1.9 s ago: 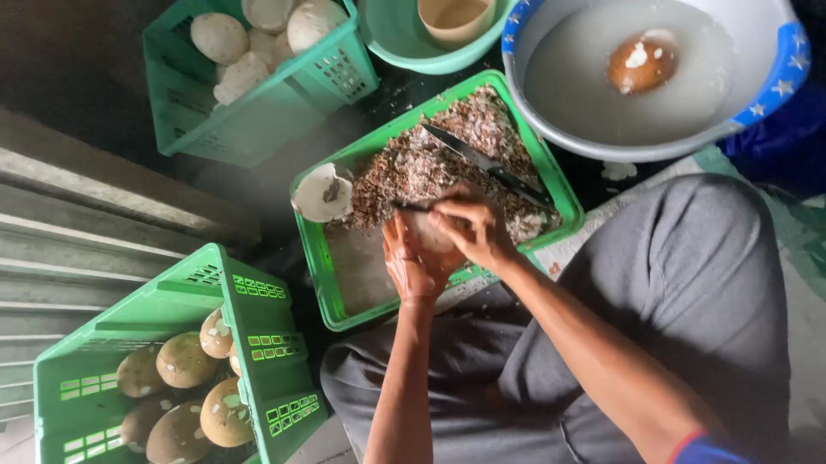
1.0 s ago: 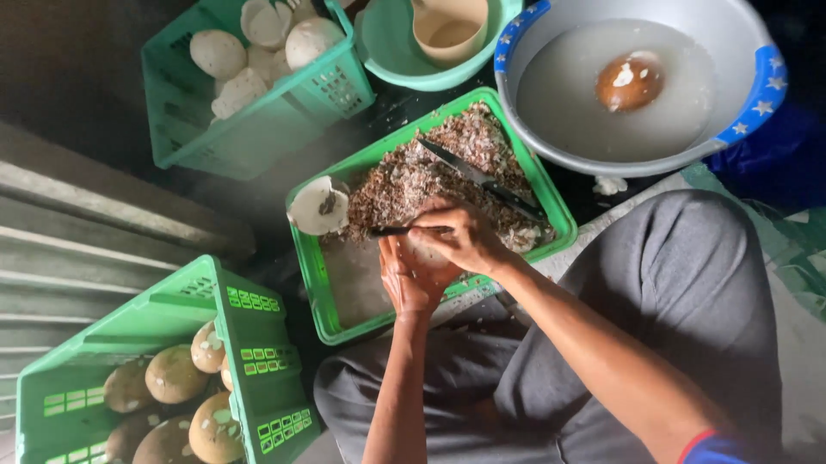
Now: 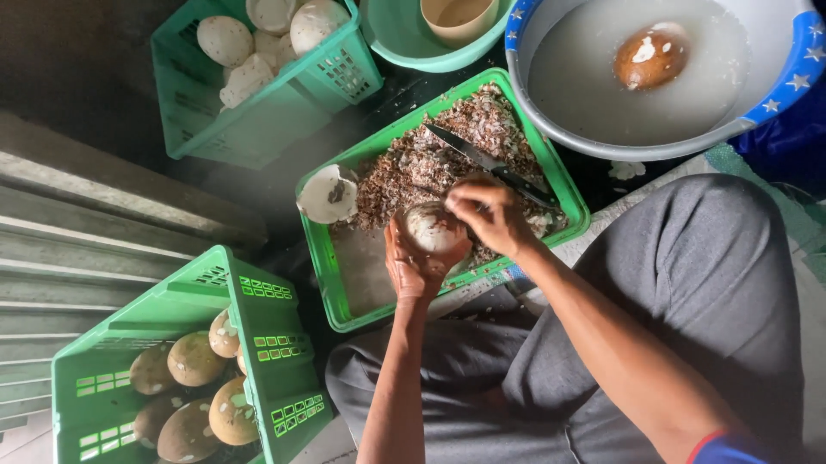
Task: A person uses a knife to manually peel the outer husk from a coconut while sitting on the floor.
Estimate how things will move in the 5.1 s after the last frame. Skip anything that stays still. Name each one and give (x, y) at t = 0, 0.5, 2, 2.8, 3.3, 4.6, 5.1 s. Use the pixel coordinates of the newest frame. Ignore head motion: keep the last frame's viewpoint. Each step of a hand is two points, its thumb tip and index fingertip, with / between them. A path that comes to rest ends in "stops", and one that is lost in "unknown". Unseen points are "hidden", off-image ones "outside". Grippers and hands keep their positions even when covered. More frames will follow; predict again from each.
small black peeler: (441, 197) (418, 194) (462, 169) (466, 170) (401, 215) (457, 169) (413, 204)
left hand: (467, 242)/(390, 216) (460, 235)/(410, 212) (476, 242)/(397, 201) (466, 240)/(402, 197) (472, 223)/(414, 191) (464, 232)/(407, 197) (476, 239)/(413, 199)
right hand: (446, 203)/(444, 196) (428, 202)/(430, 200) (470, 176)/(467, 181) (475, 181)/(472, 181) (423, 208)/(419, 208) (466, 182)/(463, 188) (423, 206)/(425, 206)

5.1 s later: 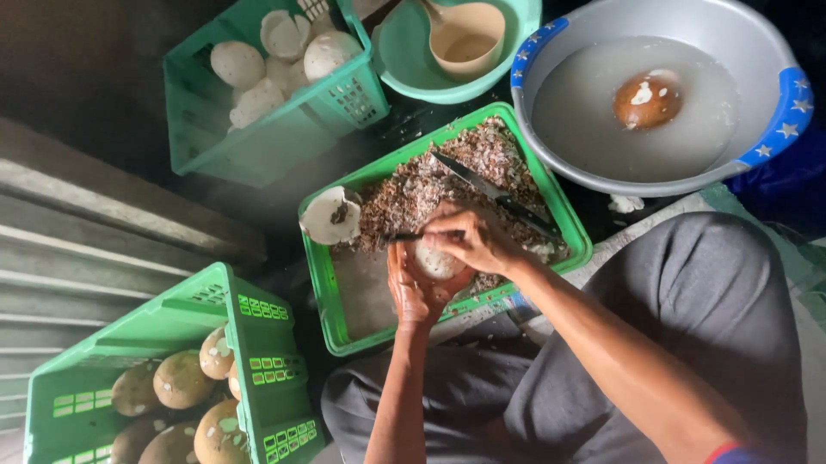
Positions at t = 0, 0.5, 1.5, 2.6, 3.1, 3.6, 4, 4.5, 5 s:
small black peeler: (413, 237) (394, 251) (407, 239) (429, 218) (427, 222) (411, 232) (416, 225) (434, 225) (409, 232)
left hand: (474, 272)/(413, 232) (475, 268)/(410, 232) (465, 264)/(402, 234) (474, 265)/(409, 239) (452, 278)/(417, 219) (465, 275)/(420, 223) (458, 270)/(416, 232) (478, 264)/(415, 225) (473, 262)/(432, 235)
right hand: (423, 239)/(424, 239) (410, 246)/(412, 244) (428, 245)/(427, 242) (440, 226)/(440, 226) (438, 233)/(434, 231) (424, 235)/(424, 240) (425, 230)/(427, 226) (445, 231)/(442, 227) (421, 234)/(423, 236)

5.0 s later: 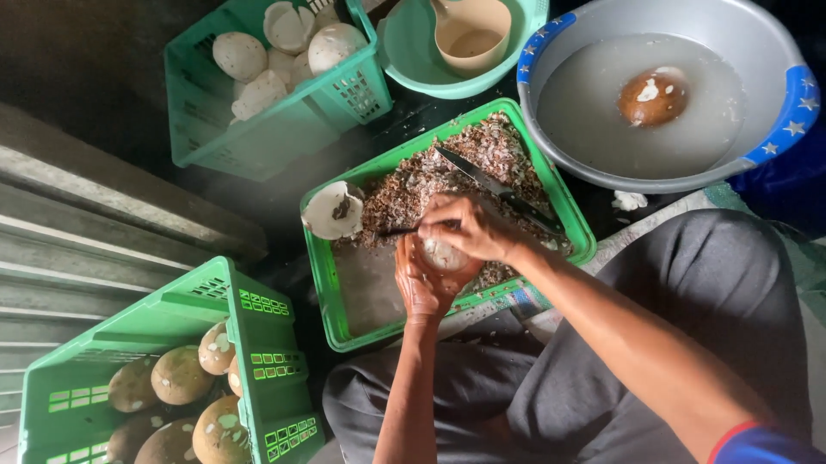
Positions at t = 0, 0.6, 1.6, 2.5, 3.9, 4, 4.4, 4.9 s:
small black peeler: (409, 231) (430, 213) (408, 248) (426, 217) (442, 206) (429, 224) (466, 206) (422, 246)
left hand: (473, 262)/(432, 234) (466, 268)/(417, 221) (473, 265)/(421, 224) (479, 265)/(423, 219) (473, 258)/(412, 214) (467, 257)/(412, 220) (468, 285)/(423, 216) (464, 263)/(424, 218)
right hand: (421, 233)/(423, 235) (440, 219)/(440, 218) (430, 248)/(425, 245) (438, 227)/(435, 225) (448, 215)/(441, 209) (437, 236)/(437, 216) (472, 218)/(468, 221) (440, 248)/(434, 245)

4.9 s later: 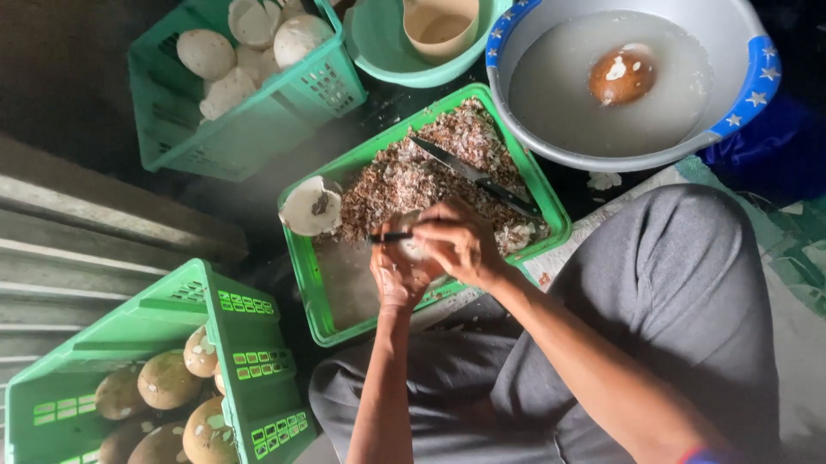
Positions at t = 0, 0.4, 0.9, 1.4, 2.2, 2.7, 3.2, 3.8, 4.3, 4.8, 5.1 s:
partly peeled coconut: (413, 242) (431, 237) (424, 228) (430, 242) (417, 233) (429, 246) (424, 239) (418, 239) (421, 232) (428, 236) (429, 236)
small black peeler: (400, 236) (403, 203) (415, 206) (442, 191) (452, 195) (449, 187) (402, 217) (397, 225) (408, 207) (439, 192) (415, 199)
left hand: (443, 250)/(401, 207) (443, 253)/(409, 205) (452, 246)/(408, 202) (465, 269)/(401, 198) (462, 248)/(387, 201) (462, 269)/(409, 210) (459, 249)/(409, 208) (450, 247)/(408, 211) (457, 245)/(398, 208) (460, 254)/(396, 204) (460, 254)/(404, 205)
right hand: (417, 236)/(412, 233) (415, 209)/(411, 210) (424, 217)/(419, 212) (451, 205)/(445, 207) (463, 209)/(457, 210) (455, 201)/(457, 196) (415, 217)/(415, 220) (418, 226)/(414, 223) (423, 215)/(421, 211) (443, 202)/(443, 205) (425, 204)/(424, 201)

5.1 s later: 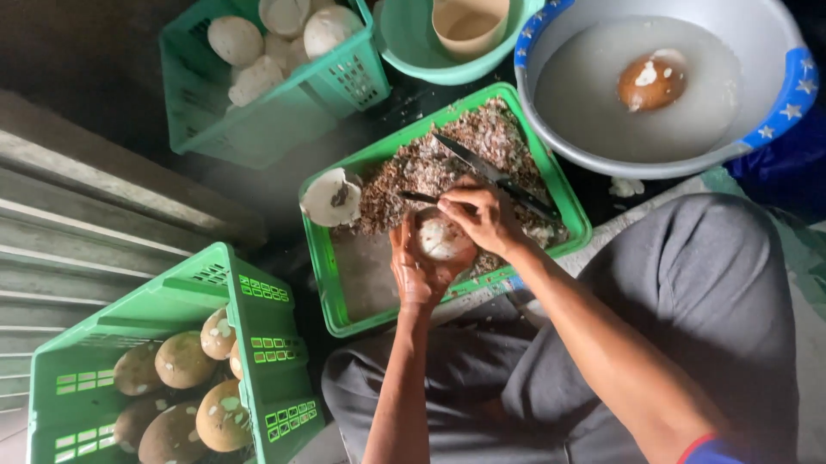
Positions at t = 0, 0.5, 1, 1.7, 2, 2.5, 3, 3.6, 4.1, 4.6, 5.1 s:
partly peeled coconut: (441, 237) (436, 233) (440, 243) (440, 232) (441, 230) (444, 231) (443, 231) (442, 230) (436, 226) (433, 227) (436, 202)
small black peeler: (430, 200) (438, 189) (430, 205) (430, 198) (443, 195) (436, 194) (406, 209) (454, 193) (494, 176) (504, 169) (481, 154)
left hand: (472, 257)/(419, 205) (468, 249)/(410, 206) (445, 269)/(420, 212) (450, 255)/(410, 201) (454, 257)/(409, 205) (450, 257)/(416, 206) (447, 252)/(418, 203) (454, 255)/(418, 204) (468, 245)/(410, 197) (452, 257)/(428, 195) (464, 224)/(413, 177)
right hand: (439, 206)/(438, 202) (449, 202)/(448, 201) (440, 216)/(439, 214) (438, 208)/(437, 207) (457, 202)/(450, 199) (444, 204)/(442, 205) (418, 211)/(418, 213) (460, 206)/(456, 201) (498, 186)/(493, 182) (508, 181)/(504, 178) (486, 163)/(480, 164)

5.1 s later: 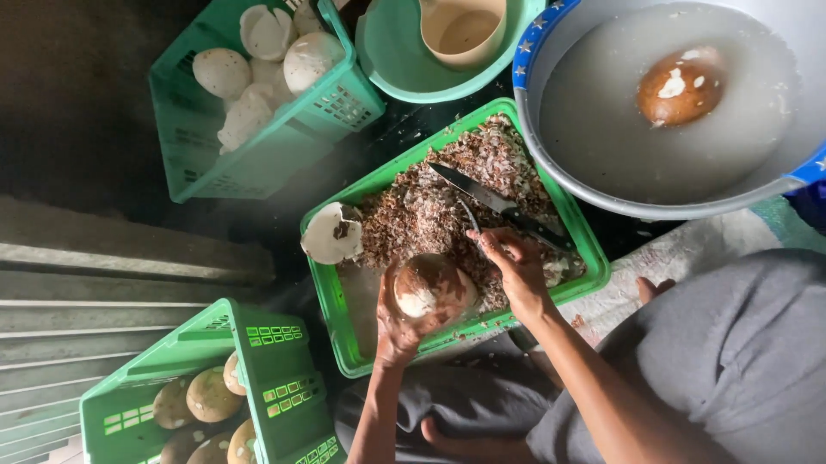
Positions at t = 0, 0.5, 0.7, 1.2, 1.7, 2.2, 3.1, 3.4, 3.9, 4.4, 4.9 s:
partly peeled coconut: (429, 286) (436, 297) (425, 296) (420, 304) (424, 304) (425, 298) (425, 300) (425, 303) (427, 302) (421, 301) (423, 289)
small black peeler: (474, 224) (446, 245) (452, 253) (450, 261) (410, 276) (400, 273) (464, 252) (396, 286) (402, 271) (392, 287) (402, 277)
left hand: (459, 316)/(403, 254) (469, 329)/(418, 261) (462, 323)/(388, 269) (467, 346)/(401, 268) (463, 316)/(401, 270) (468, 311)/(397, 271) (467, 331)/(384, 261) (462, 318)/(398, 268) (466, 318)/(396, 273) (453, 314)/(390, 275) (460, 308)/(399, 262)
right hand: (480, 235)/(474, 234) (455, 257)/(448, 261) (458, 260)/(454, 263) (460, 271)/(454, 268) (425, 284)/(422, 283) (418, 280)/(417, 280) (468, 251)/(467, 253) (411, 290)/(409, 288) (412, 282)/(410, 278) (406, 295)/(403, 286) (418, 283)/(414, 278)

